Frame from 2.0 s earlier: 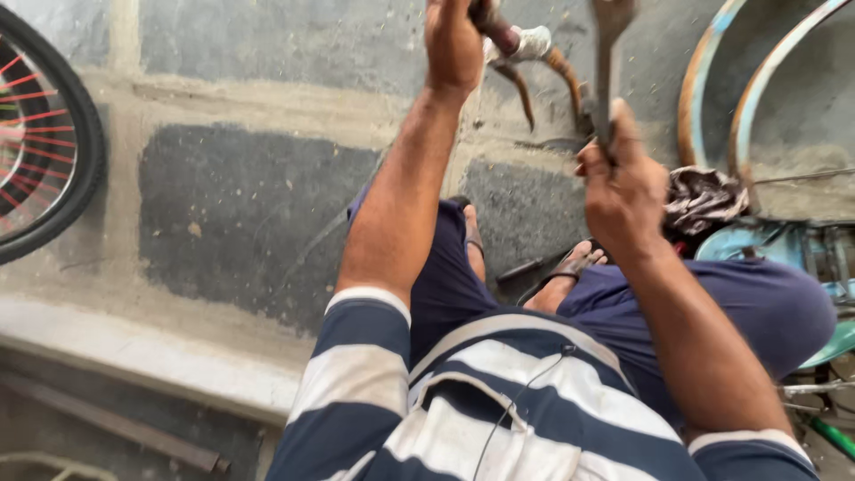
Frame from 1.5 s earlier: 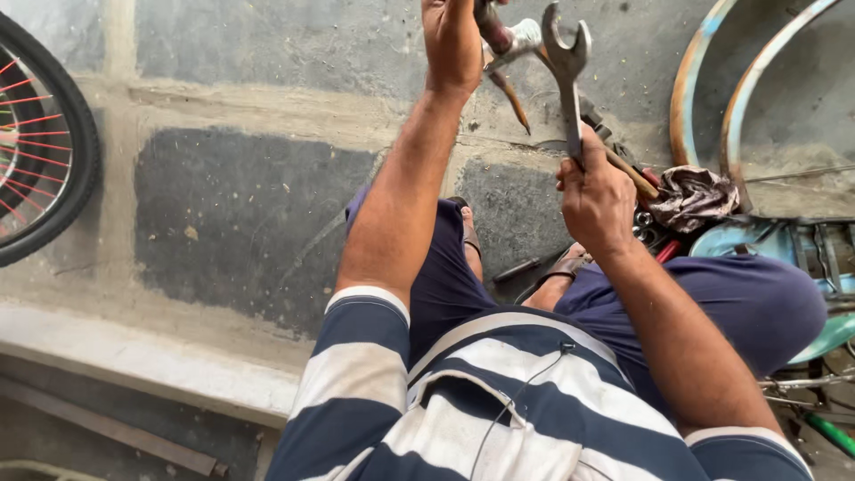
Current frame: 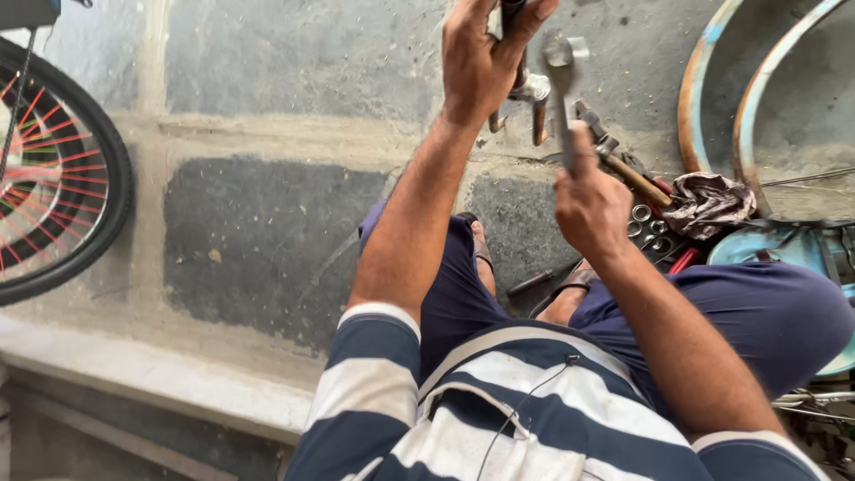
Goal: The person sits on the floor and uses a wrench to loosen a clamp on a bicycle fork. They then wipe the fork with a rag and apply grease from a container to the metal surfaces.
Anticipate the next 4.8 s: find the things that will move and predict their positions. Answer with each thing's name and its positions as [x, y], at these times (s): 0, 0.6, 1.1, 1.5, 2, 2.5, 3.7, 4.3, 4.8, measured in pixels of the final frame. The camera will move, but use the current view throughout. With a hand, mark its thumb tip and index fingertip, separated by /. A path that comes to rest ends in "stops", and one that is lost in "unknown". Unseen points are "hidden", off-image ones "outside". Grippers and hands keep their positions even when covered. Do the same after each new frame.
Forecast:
rusty maroon bicycle fork: [526, 88] [482, 71] [484, 94] [468, 115] [488, 95] [497, 89] [585, 117] [582, 147] [580, 171]
large open-ended steel wrench: [564, 110] [544, 211] [525, 211] stops
small steel bearing ring: hidden hidden hidden hidden hidden hidden [442, 120] [510, 192] [547, 230]
left hand: [544, 14]/outside outside outside outside outside [468, 86]/[463, 34] [459, 121]/[446, 110] [526, 226]/[518, 229] [570, 136]/[564, 127]
right hand: [567, 163]/[589, 114] [547, 248]/[551, 227] [592, 160]/[614, 137] [525, 218]/[542, 197] [568, 170]/[577, 163] [577, 167]/[590, 158] [618, 168]/[635, 162] [634, 179]/[640, 199] [601, 178]/[611, 179]

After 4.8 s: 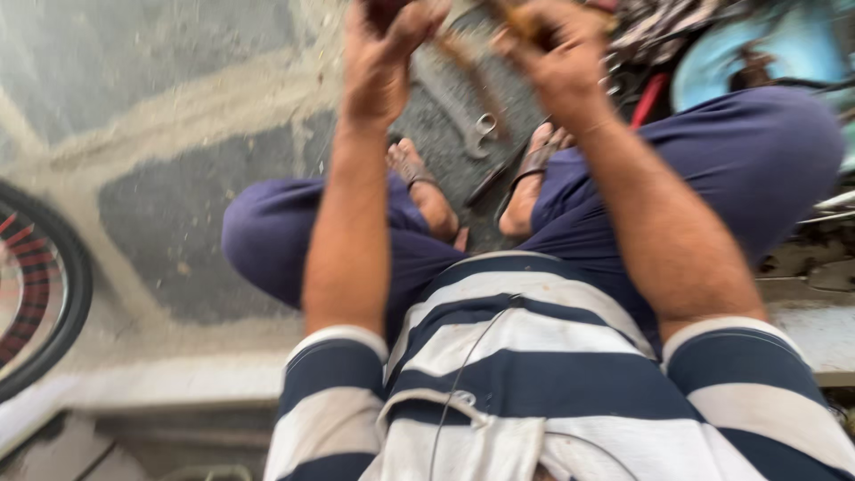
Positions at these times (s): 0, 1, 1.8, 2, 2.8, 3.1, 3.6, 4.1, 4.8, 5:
rusty maroon bicycle fork: [461, 53] outside outside [454, 2] [507, 73] [506, 87] [508, 83] [463, 42] [453, 76] [450, 80]
dirty patterned rag: [661, 24] [632, 2] [569, 61] [567, 89] [536, 145] [507, 183] [533, 110] [540, 149] [499, 141] [543, 127]
left hand: [416, 18]/[410, 3] [412, 46]/[380, 31] [421, 64]/[375, 51] [430, 54]/[394, 61] [442, 102]/[435, 92] [444, 97]/[434, 92] [471, 110]/[431, 105] [456, 104]/[419, 79] [440, 137]/[430, 107] [426, 145]/[426, 120]
right hand: [495, 46]/[508, 41] [634, 13]/outside [627, 2]/outside [623, 38]/[628, 6] [564, 91]/[540, 80] [554, 131]/[536, 122] [565, 96]/[574, 78] [581, 89]/[624, 57] [551, 78]/[531, 81] [617, 79]/[589, 69]

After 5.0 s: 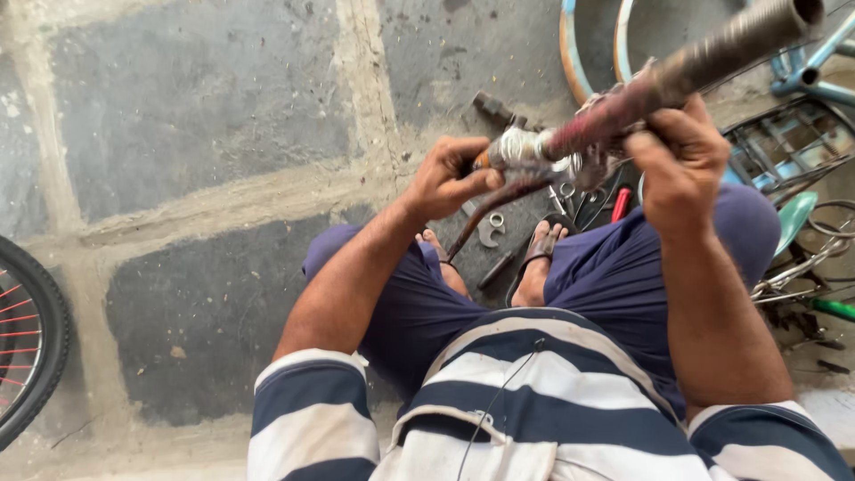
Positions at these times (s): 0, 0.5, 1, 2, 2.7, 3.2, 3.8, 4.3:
rusty maroon bicycle fork: [518, 148] [514, 162] [515, 160] [505, 143] [507, 165] [484, 167] [508, 152] [507, 146]
dirty patterned rag: [598, 144] [553, 172] [547, 184] [560, 161] [516, 192] [515, 185] [575, 160] [531, 194]
left hand: [500, 184]/[492, 180] [503, 191]/[508, 177] [492, 157]/[493, 160] [490, 143]/[476, 154] [512, 178]/[471, 161] [488, 156]/[478, 161] [508, 169]/[468, 159] [490, 143]/[470, 148]
right hand: [631, 141]/[614, 134] [562, 182]/[565, 150] [552, 165]/[554, 147] [530, 192]/[540, 171] [550, 178]/[554, 165] [548, 178]/[556, 176] [557, 189]/[554, 175] [545, 155]/[532, 146]

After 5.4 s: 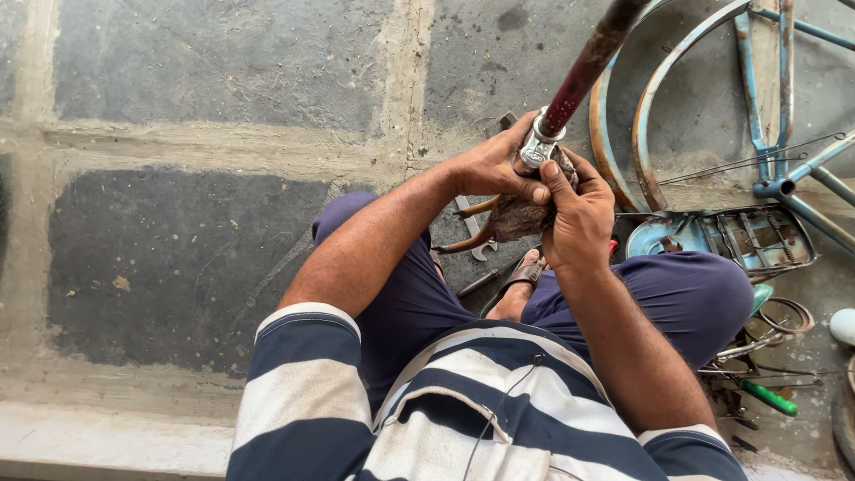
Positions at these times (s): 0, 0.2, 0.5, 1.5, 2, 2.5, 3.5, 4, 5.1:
rusty maroon bicycle fork: [537, 144] [536, 142] [538, 138] [526, 162] [517, 147] [506, 181] [503, 203] [502, 206] [496, 209]
dirty patterned rag: [526, 207] [525, 206] [526, 204] [567, 170] [602, 182] [678, 206] [637, 197] [540, 197] [518, 202]
left hand: [541, 197]/[553, 108] [540, 183]/[559, 115] [543, 182]/[567, 127] [541, 203]/[559, 163] [527, 169]/[509, 146] [496, 210]/[502, 165] [483, 271]/[478, 243] [474, 203]/[490, 177] [477, 207]/[489, 184]
right hand: [551, 165]/[549, 145] [557, 168]/[551, 146] [558, 171]/[554, 144] [552, 171]/[566, 151] [621, 176]/[629, 176] [693, 190]/[690, 192] [678, 181]/[675, 179] [534, 223]/[540, 182] [515, 209]/[526, 211]

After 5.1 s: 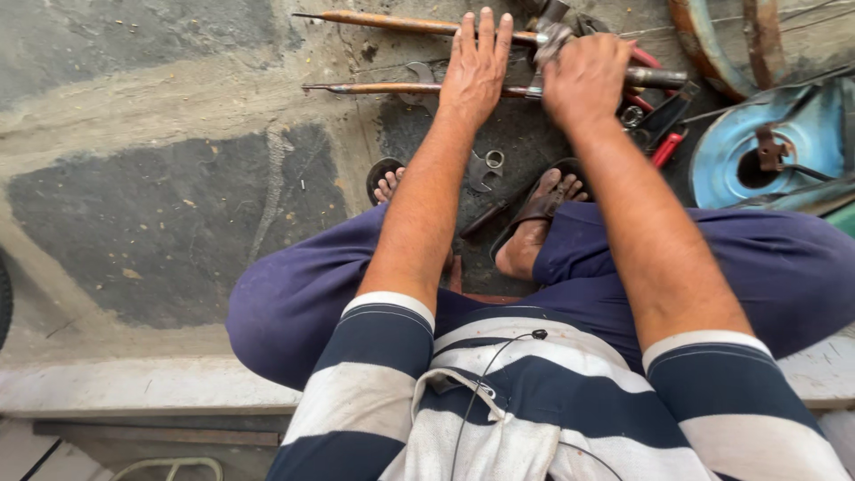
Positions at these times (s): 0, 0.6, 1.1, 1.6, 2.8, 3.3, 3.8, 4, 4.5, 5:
rusty maroon bicycle fork: [521, 61] [564, 46] [549, 94] [540, 119] [529, 50] stops
dirty patterned rag: [556, 43] [611, 142] [699, 131] [606, 179] [777, 152] [737, 150] [738, 144] [758, 121] [577, 382] [569, 387]
small steel bearing ring: [494, 159] [494, 159] [494, 159] [494, 159] [494, 159] [494, 159] [544, 101] [599, 118] [580, 307] outside
left hand: [491, 62]/[504, 16] [520, 96]/[536, 0] [538, 193]/[573, 130] [544, 194]/[577, 139] [547, 97]/[540, 59] [528, 149]/[530, 114] [549, 105]/[539, 83] [549, 96]/[591, 77] [502, 341]/[540, 308] [534, 411]/[554, 412]
right hand: [549, 61]/[571, 54] [607, 133]/[619, 108] [732, 97]/[756, 75] [582, 176]/[606, 178] outside/[853, 160] outside/[827, 158] [838, 96]/[831, 122] [823, 94]/[839, 76] [565, 385]/[551, 411] [585, 357]/[558, 327]

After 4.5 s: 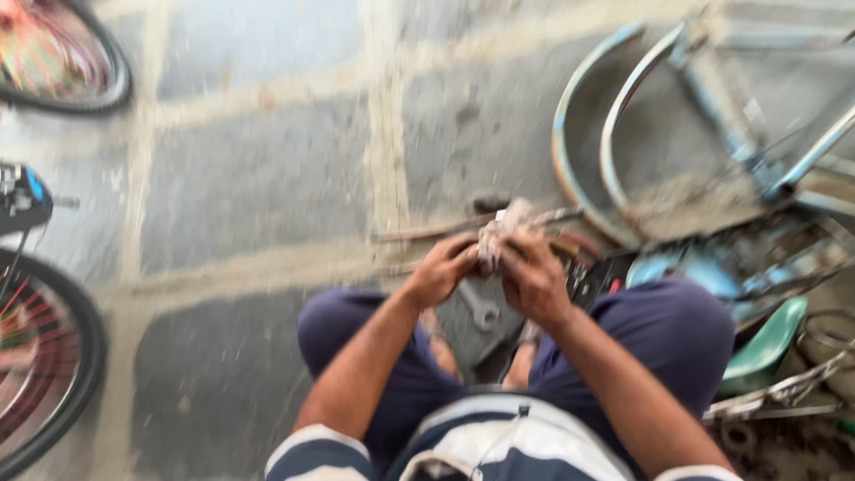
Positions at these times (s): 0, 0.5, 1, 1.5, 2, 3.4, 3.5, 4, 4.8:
dirty patterned rag: [505, 235] [524, 324] [531, 284] [507, 317] [543, 242] [497, 269] stops
small steel bearing ring: [507, 243] [507, 264] [484, 240] [513, 274] [512, 258] hidden hidden hidden [493, 260]
left hand: [478, 247]/[494, 242] [497, 291]/[500, 259] [476, 253]/[487, 238] [499, 291]/[504, 262] [505, 278]/[492, 229] [498, 289]/[485, 277] [499, 287]/[485, 275] [483, 275]/[479, 260] [482, 263]/[491, 254]
right hand: [508, 266]/[496, 243] [522, 278]/[508, 269] [531, 274]/[555, 246] [519, 290]/[518, 254] [537, 280]/[540, 241] [514, 283]/[503, 269] [513, 283]/[503, 271] [499, 281]/[498, 270] [508, 291]/[508, 251]

